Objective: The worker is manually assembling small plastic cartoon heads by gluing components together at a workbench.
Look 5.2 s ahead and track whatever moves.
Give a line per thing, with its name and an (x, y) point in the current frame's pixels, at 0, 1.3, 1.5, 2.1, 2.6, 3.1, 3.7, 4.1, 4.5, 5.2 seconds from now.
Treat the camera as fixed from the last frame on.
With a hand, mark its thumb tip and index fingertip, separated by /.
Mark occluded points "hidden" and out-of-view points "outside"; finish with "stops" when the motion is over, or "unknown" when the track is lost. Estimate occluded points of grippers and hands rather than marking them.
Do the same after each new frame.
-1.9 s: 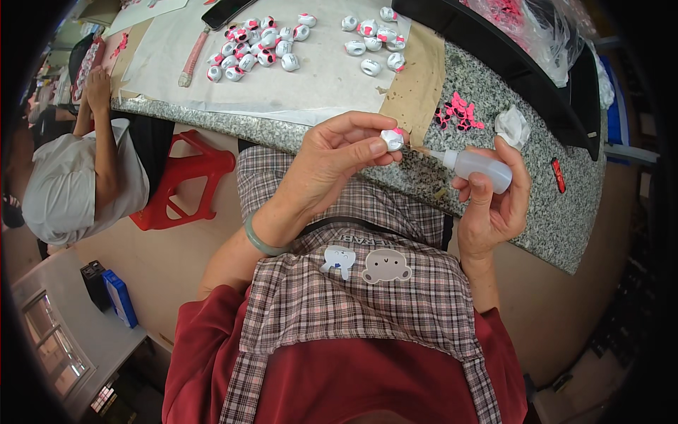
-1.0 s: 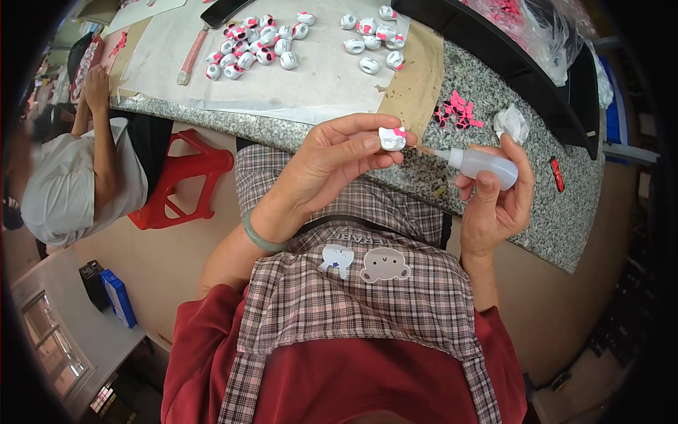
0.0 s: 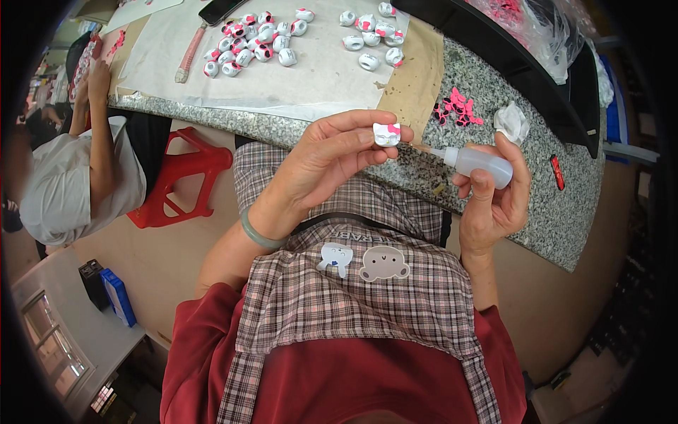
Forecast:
translucent glue bottle: (480, 165) (501, 155) (478, 144) (457, 134) (474, 144) (480, 158) (456, 164) (449, 162) (446, 170) (445, 173)
white cartoon cat head with pink bow: (387, 134) (383, 138) (382, 138) (380, 138) (378, 136) (393, 146) (403, 160) stops
tiny pink toy sunglasses: hidden hidden hidden hidden (444, 142) (443, 150) (406, 169) stops
left hand: (369, 130)/(392, 115) (368, 136)/(389, 121) (367, 135)/(388, 121) (365, 135)/(386, 122) (364, 131)/(384, 119) (378, 142)/(396, 127) (395, 166)/(405, 144) (396, 169)/(404, 148) (399, 171)/(409, 145) (397, 163)/(409, 143)
right hand: (479, 167)/(499, 135) (484, 148)/(494, 138) (458, 137)/(468, 127) (452, 132)/(454, 118) (459, 144)/(459, 132) (450, 157)/(452, 150) (418, 171)/(429, 163) (413, 167)/(425, 158) stops

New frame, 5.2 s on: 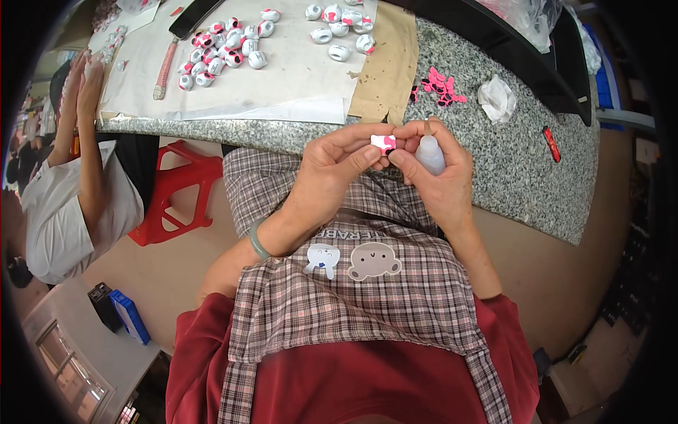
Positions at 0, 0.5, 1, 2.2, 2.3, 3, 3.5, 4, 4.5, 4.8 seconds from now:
translucent glue bottle: (430, 155) (427, 160) (427, 152) (440, 150) (443, 150) (469, 130) (479, 126) (475, 138) (467, 145) (464, 145)
white cartoon cat head with pink bow: (314, 13) (314, 13) (314, 13) (311, 1) (311, 0) (365, 113) (373, 122) (373, 118) (372, 123) (372, 125)
left hand: (377, 150)/(389, 128) (382, 154)/(392, 131) (381, 156)/(395, 138) (308, 11)/outside (313, 7)/outside (349, 105)/(372, 89) (358, 124)/(378, 102) (356, 119)/(372, 102) (359, 128)/(367, 109) (361, 130)/(367, 112)
right hand: (393, 153)/(404, 139) (390, 155)/(402, 144) (393, 148)/(405, 139) (413, 149)/(412, 136) (416, 148)/(416, 134) (455, 131)/(462, 100) (477, 125)/(489, 91) (483, 141)/(491, 100) (468, 150)/(486, 108) (465, 147)/(482, 108)

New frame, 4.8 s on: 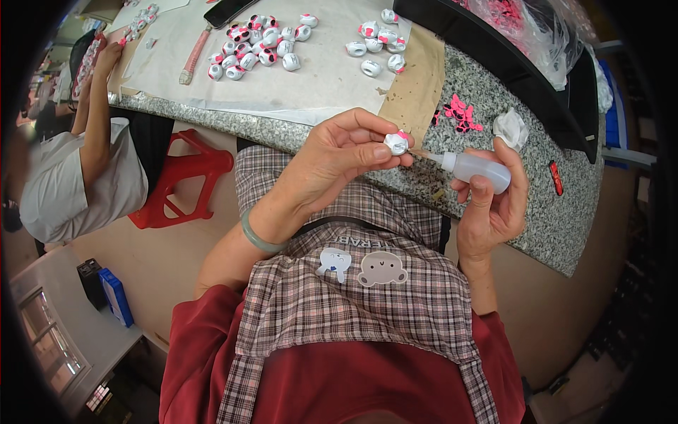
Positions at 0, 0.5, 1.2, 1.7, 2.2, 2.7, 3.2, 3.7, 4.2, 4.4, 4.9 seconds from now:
translucent glue bottle: (479, 172) (480, 171) (475, 169) (486, 169) (482, 170) (481, 173) (480, 170) (503, 157) (455, 132) (450, 124) (483, 150)
white cartoon cat head with pink bow: (397, 143) (395, 141) (398, 141) (395, 140) (395, 145) (391, 141) (394, 144) (388, 143) stops
tiny pink toy sunglasses: hidden hidden hidden hidden hidden hidden (436, 117) (436, 117) (436, 117) (435, 113) (455, 134)
left hand: (387, 147)/(394, 130) (385, 145)/(392, 130) (387, 143)/(396, 127) (382, 140)/(396, 125) stops
right hand: (479, 174)/(498, 140) (481, 173)/(499, 140) (475, 169)/(492, 139) (491, 173)/(505, 138) (484, 170)/(501, 139) (483, 177)/(499, 141) (481, 170)/(497, 139) (491, 149)/(502, 140) (442, 125)/(452, 120) (438, 121)/(449, 114) (457, 143)/(460, 145)

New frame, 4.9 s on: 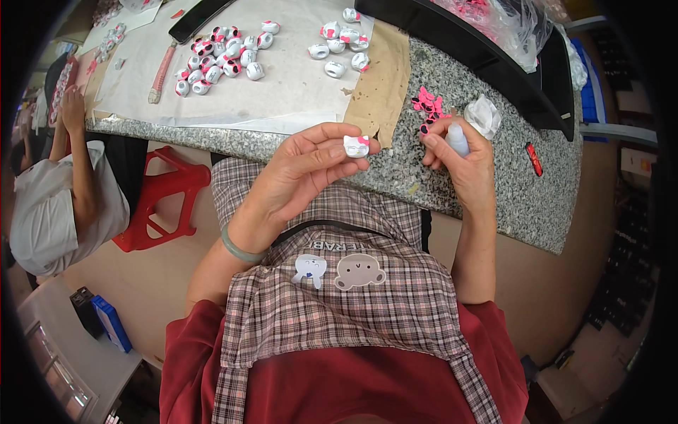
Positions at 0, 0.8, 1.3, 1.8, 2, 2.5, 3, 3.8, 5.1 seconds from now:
translucent glue bottle: (457, 140) (426, 165) (418, 167) (416, 170) (415, 166) (409, 171) (404, 165) (419, 149) (432, 156)
white cartoon cat head with pink bow: (356, 146) (375, 162) (373, 158) (372, 163) (374, 164) (369, 158) (365, 153) (374, 158) hidden
tiny pink toy sunglasses: (426, 127) (378, 170) (376, 167) (376, 171) hidden hidden hidden (376, 157) hidden
left hand: (341, 144)/(359, 129) (365, 168)/(376, 145) (369, 167)/(377, 146) (368, 170)/(376, 153) (367, 174)/(374, 158) (367, 164)/(375, 149) (363, 159)/(367, 148) (358, 152)/(374, 148) (245, 37)/(246, 24)
right hand: (429, 136)/(432, 137) (390, 169)/(400, 156) (383, 166)/(395, 152) (382, 169)/(394, 155) (382, 171)/(392, 157) (376, 167)/(384, 154) (373, 162)/(381, 154) (394, 147)/(388, 149) (406, 149)/(403, 148)

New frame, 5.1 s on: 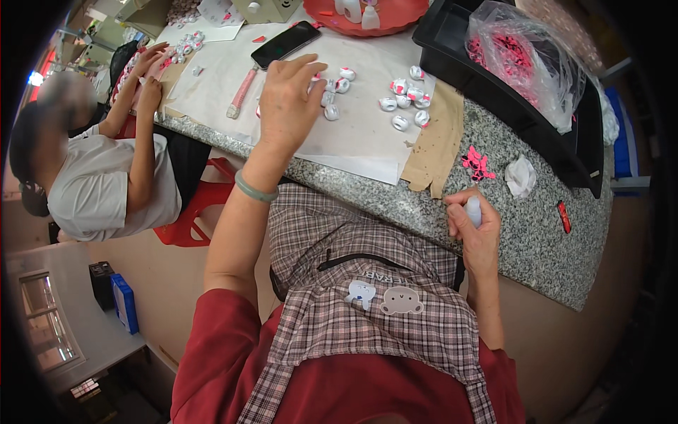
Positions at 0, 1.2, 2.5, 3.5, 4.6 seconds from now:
translucent glue bottle: (472, 211) (490, 205) (488, 213) hidden (491, 213)
white cartoon cat head with pink bow: (399, 86) (416, 174) (420, 188) (417, 185) (416, 191)
left hand: (325, 81)/(326, 68) (404, 172)/(422, 153) (410, 187)/(420, 173) (406, 183)/(417, 170) (404, 186)/(420, 178)
right hand: (452, 203)/(450, 201) (485, 204)/(490, 181) (485, 216)/(504, 186) unknown

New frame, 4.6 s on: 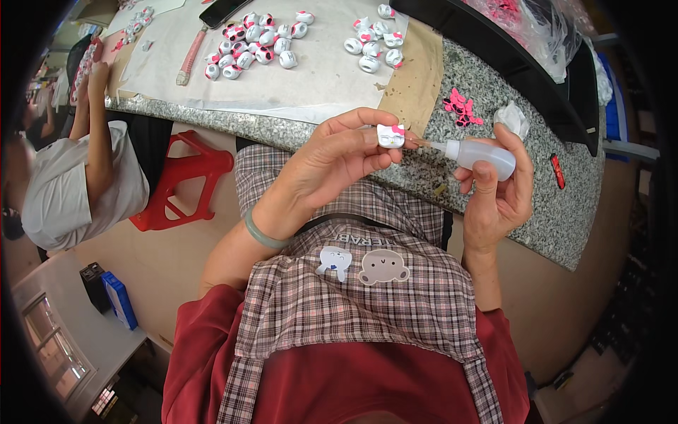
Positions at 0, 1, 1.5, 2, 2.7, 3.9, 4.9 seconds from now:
translucent glue bottle: (483, 159) (483, 161) (482, 161) (478, 160) (512, 144) (482, 125) (494, 142)
white cartoon cat head with pink bow: (391, 136) (387, 131) (391, 135) (389, 134) (384, 133) (398, 143) (408, 148)
tiny pink toy sunglasses: hidden hidden hidden hidden hidden (459, 112) (466, 127)
left hand: (375, 130)/(394, 121) (371, 129)/(391, 117) (374, 131)/(396, 117) (372, 131)/(394, 118) (369, 133)/(390, 119) (384, 144)/(402, 127) (393, 147)/(412, 130)
right hand: (483, 160)/(497, 126) (482, 161)/(497, 127) (480, 162)/(495, 129) (479, 160)/(492, 126) (503, 140)/(515, 121) (467, 120)/(476, 116) (469, 137)/(474, 131)

